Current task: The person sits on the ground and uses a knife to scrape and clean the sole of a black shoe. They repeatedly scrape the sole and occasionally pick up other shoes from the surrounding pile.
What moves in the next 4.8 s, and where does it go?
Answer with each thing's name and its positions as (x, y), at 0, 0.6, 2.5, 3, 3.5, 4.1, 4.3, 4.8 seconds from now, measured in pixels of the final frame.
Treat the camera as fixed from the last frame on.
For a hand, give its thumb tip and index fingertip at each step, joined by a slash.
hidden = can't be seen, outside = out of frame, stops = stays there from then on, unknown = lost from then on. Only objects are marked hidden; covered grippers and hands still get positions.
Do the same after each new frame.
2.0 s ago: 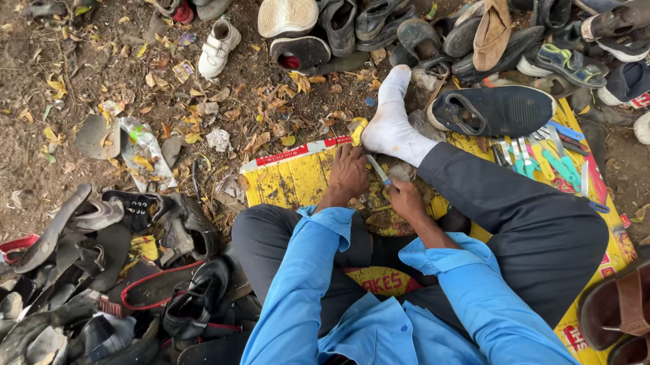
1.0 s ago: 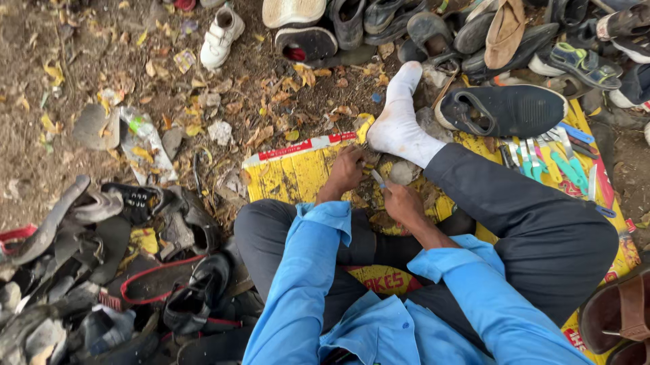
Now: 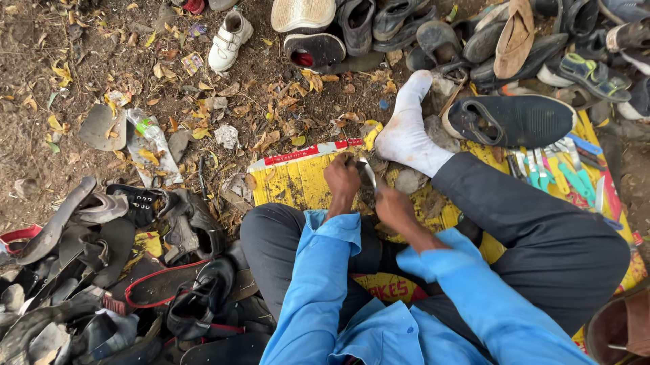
blue-handled knife: (372, 178) (367, 188) (384, 192) (402, 189) (398, 170) (368, 191) (366, 193) (373, 184)
black slip-on shoe with white sole: (304, 13) (304, 13) (304, 13) (304, 13) (304, 13) (304, 13) (288, 3) (305, 123)
worn yellowish-brown shoe sole: (364, 182) (361, 182) (95, 287) hidden hidden hidden hidden hidden
grey-brown shoe upper scrap: (409, 180) (409, 180) (409, 180) (371, 195) outside hidden hidden hidden
left hand: (353, 158)/(350, 155) (342, 164)/(339, 161) (178, 236)/(184, 233) (342, 226)/(326, 206) (46, 177)/(65, 175) (325, 28)/(300, 11) outside (272, 132)/(270, 125)
right hand: (378, 195)/(374, 180) (374, 201)/(370, 187) (375, 199)/(385, 188) (386, 195)/(398, 196) (386, 188)/(386, 194) (366, 199)/(378, 204) (366, 197)/(380, 204) (373, 195)/(381, 198)

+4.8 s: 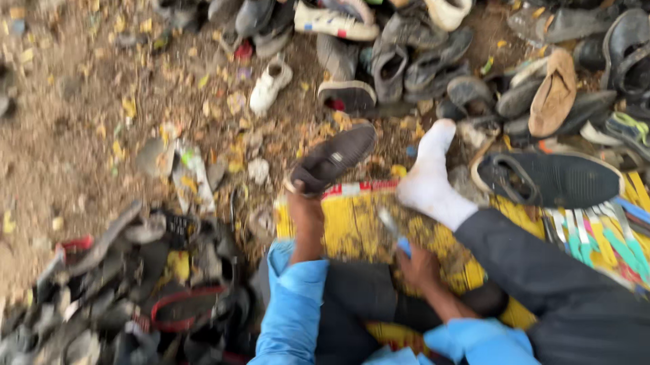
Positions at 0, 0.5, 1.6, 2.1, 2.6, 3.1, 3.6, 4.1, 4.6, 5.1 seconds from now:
blue-handled knife: (397, 236) (412, 248) (385, 232) (382, 229) (388, 233) (392, 264) (380, 221) (388, 261) (408, 299) (410, 292)
black slip-on shoe with white sole: (332, 159) (349, 180) (390, 202) (389, 201) (387, 197) (386, 199) (388, 200) (394, 204) (404, 218) (406, 219)
left hand: (299, 179)/(298, 170) (344, 236)/(340, 225) (382, 246)/(383, 241) (378, 243)/(379, 238) (376, 232)/(373, 226) (370, 227)/(367, 221) (385, 244)/(383, 238) (382, 238)/(384, 233) (408, 256)/(409, 250) (408, 262)/(413, 258)
right hand: (396, 248)/(405, 251) (412, 262)/(411, 269) (394, 251)/(400, 250) (393, 250)/(398, 248) (395, 248)/(401, 248) (398, 277)/(405, 278) (388, 243)/(389, 245) (386, 270)/(387, 276) (406, 300)/(412, 297) (404, 306)/(403, 309)

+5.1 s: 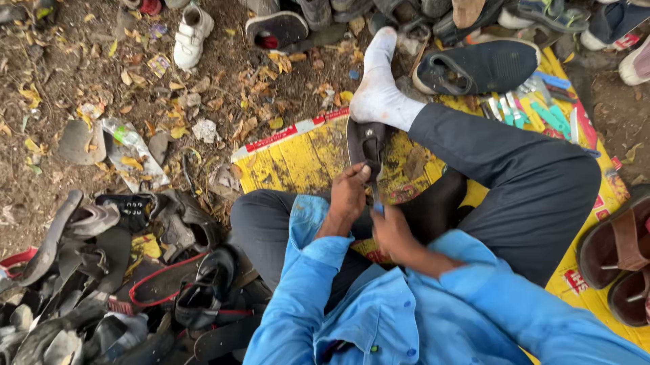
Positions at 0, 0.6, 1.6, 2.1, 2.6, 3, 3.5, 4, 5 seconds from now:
blue-handled knife: (377, 199) (371, 203) (395, 185) (401, 169) (397, 169) (389, 164) (379, 164) (394, 175) (376, 157)
black slip-on shoe with white sole: (366, 145) (371, 144) (370, 132) (376, 123) (371, 122) (369, 119) (371, 122) (375, 129) (338, 148)
left hand: (368, 169)/(372, 164) (365, 165)/(367, 159) (383, 174)/(386, 168) (397, 157)/(392, 148) (397, 143)/(393, 139) (385, 131)/(384, 129) (373, 125)/(370, 120) (367, 149)/(374, 146) (362, 135)/(355, 130)
right hand: (374, 212)/(374, 216) (366, 204)/(365, 216) (393, 188)/(391, 195) (398, 178)/(401, 186) (395, 182)/(399, 180) (387, 179)/(391, 176) (378, 179)/(383, 174) (394, 184)/(397, 187) (378, 168)/(383, 166)

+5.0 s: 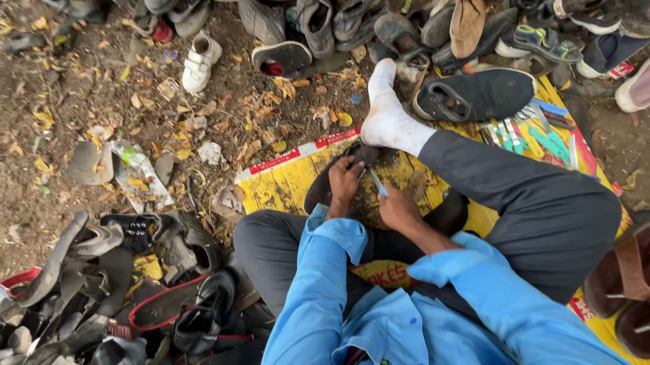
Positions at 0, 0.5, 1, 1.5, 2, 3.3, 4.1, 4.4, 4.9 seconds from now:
blue-handled knife: (378, 184) (370, 188) (365, 189) (384, 200) (383, 197) (383, 177) (372, 180) (374, 191) (373, 208)
black slip-on shoe with white sole: (340, 174) (342, 178) (344, 171) (343, 174) (348, 174) (354, 163) (349, 151) (351, 153) (351, 159)
left hand: (363, 162)/(357, 157) (357, 161)/(356, 158) (353, 158)/(352, 156) (359, 189)/(350, 169) (338, 162)/(335, 161) (369, 161)/(362, 159) (360, 152)/(352, 148) (363, 152)/(356, 149) (363, 155)/(345, 151)
right hand: (379, 194)/(385, 193) (371, 196)/(374, 196) (368, 206)/(370, 207) (385, 214)/(388, 214) (385, 210)/(385, 213) (384, 180)/(387, 181) (371, 184)/(374, 189) (375, 197)/(377, 203) (376, 217)/(379, 221)

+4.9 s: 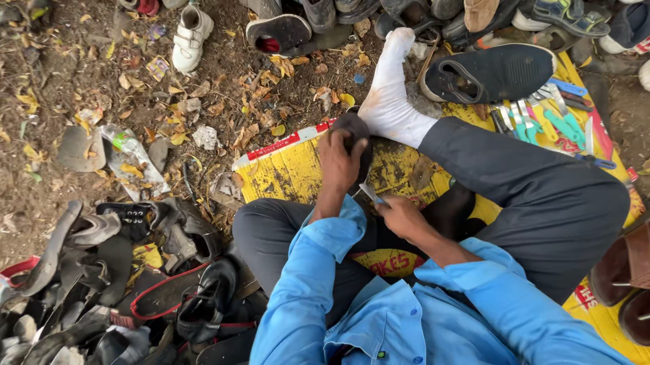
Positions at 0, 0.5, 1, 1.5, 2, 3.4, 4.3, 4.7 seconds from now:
blue-handled knife: (373, 196) (386, 189) (385, 163) (385, 181) (387, 185) (370, 177) (368, 135) (335, 118)
left hand: (363, 141)/(345, 137) (368, 160)/(355, 172) (376, 149)/(363, 165) (371, 154)/(367, 168) (369, 154)/(371, 169) (356, 156)/(359, 161) (346, 127)/(340, 124) (339, 126)/(338, 130)
right hand: (376, 205)/(379, 208) (385, 197)/(388, 191) (389, 172)/(391, 173) (391, 192)/(393, 189) (389, 197)/(389, 203) (365, 192)/(364, 193) (379, 153)/(375, 134) (354, 139)/(346, 120)

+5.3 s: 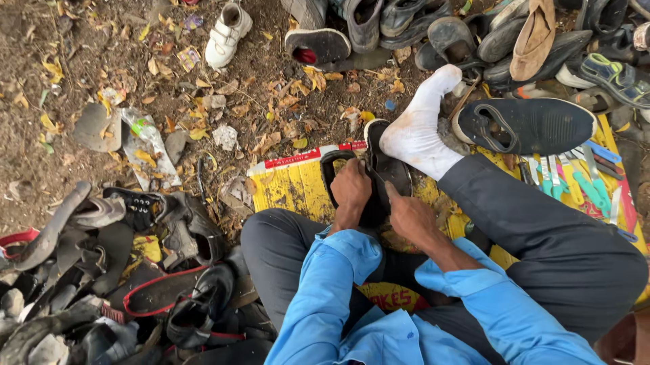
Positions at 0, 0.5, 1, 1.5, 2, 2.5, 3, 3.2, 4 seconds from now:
blue-handled knife: (377, 177) (378, 211) (383, 226) (377, 232) (411, 214) (391, 189) (404, 198) (397, 209) (356, 172)
black slip-on shoe with white sole: (376, 177) (374, 195) (374, 209) (376, 213) (381, 200) (379, 188) (376, 189) (366, 196) (330, 173)
left hand: (363, 162)/(359, 164) (353, 198)/(349, 200) (379, 239)/(371, 236) (389, 262)/(381, 258) (370, 195)/(353, 180) (381, 190)/(365, 170) (366, 183)/(359, 177) (351, 183)/(352, 181) (291, 144)/(295, 141)
right hand: (396, 204)/(389, 178) (402, 234)/(389, 210) (411, 246)/(393, 223) (405, 250)/(390, 228) (424, 231)/(419, 218) (398, 203)/(396, 189) (411, 222)/(410, 201) (412, 235)/(407, 209) (352, 192)/(371, 183)

